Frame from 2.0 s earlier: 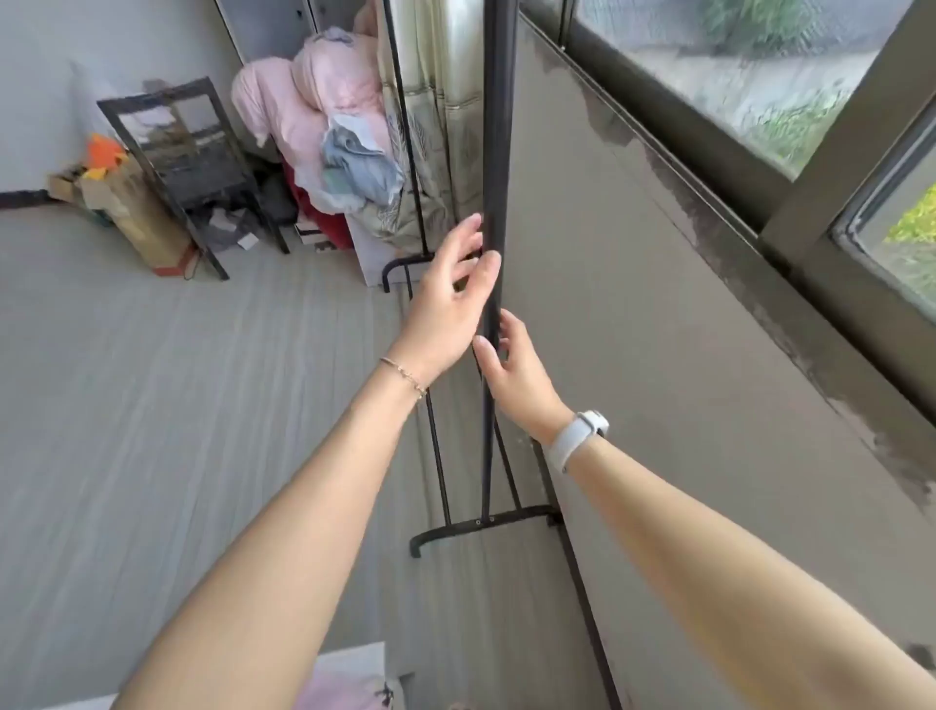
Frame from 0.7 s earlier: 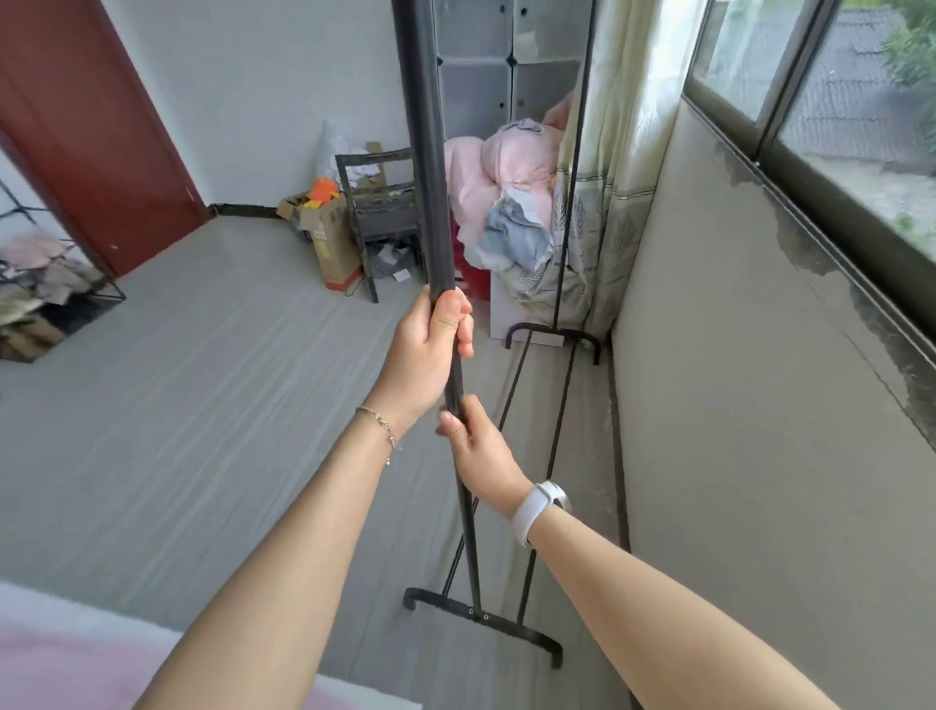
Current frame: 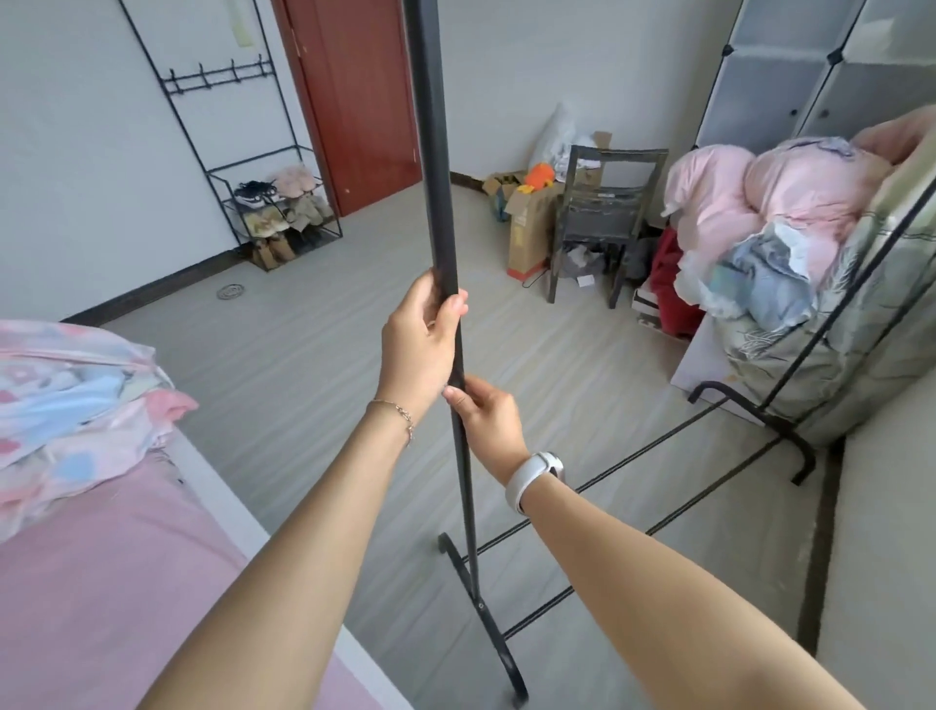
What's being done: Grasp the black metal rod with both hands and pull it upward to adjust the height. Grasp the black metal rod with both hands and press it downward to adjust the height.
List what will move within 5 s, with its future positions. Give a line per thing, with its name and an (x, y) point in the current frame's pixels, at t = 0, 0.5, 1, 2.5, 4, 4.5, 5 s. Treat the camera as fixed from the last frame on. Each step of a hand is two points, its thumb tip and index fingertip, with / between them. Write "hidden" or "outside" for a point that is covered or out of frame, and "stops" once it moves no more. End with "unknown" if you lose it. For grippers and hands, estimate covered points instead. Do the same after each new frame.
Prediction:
black metal clothes rack: (458, 373) (370, 267) (335, 208) (542, 295) (788, 186) (747, 189) (717, 275)
left hand: (461, 295)/(470, 279) (359, 194)/(357, 184) (330, 152)/(324, 145) (523, 296)/(520, 303) (825, 132)/(820, 146) (816, 139)/(799, 164) (783, 193)/(745, 220)
right hand: (441, 387)/(438, 388) (377, 285)/(365, 282) (343, 226)/(336, 227) (622, 312)/(615, 320) (784, 188)/(773, 196) (776, 212)/(746, 219) (724, 291)/(710, 293)

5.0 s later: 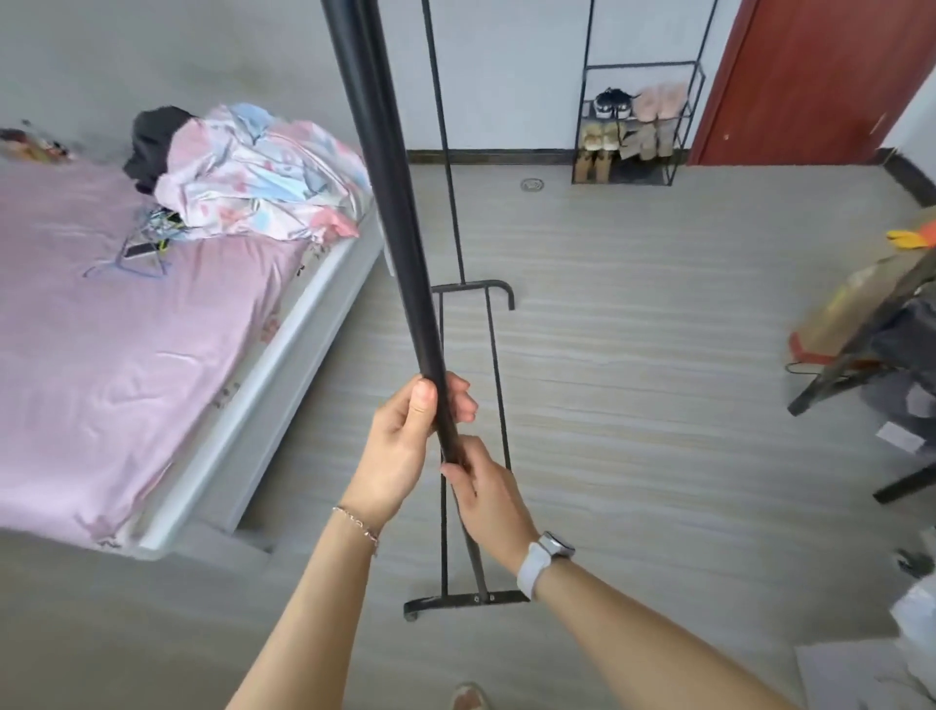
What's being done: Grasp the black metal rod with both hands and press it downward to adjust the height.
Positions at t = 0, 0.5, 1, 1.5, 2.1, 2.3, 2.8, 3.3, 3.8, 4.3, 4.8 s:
black metal clothes rack: (445, 432) (411, 294) (498, 181) (561, 109) (562, 55) (548, 43) (516, 24) (531, 6) (532, 6) (482, 2) outside
left hand: (436, 378)/(471, 389) (387, 223)/(414, 238) (495, 113)/(507, 128) (565, 47)/(571, 60) (568, 1)/(573, 9) outside outside outside outside outside outside
right hand: (444, 460)/(446, 449) (404, 310)/(401, 309) (492, 189)/(490, 190) (558, 112)/(553, 118) (562, 58)/(558, 62) (548, 48)/(544, 53) (517, 29)/(514, 32) (531, 7)/(527, 11) (532, 5)/(529, 10) (482, 2)/(480, 8) outside

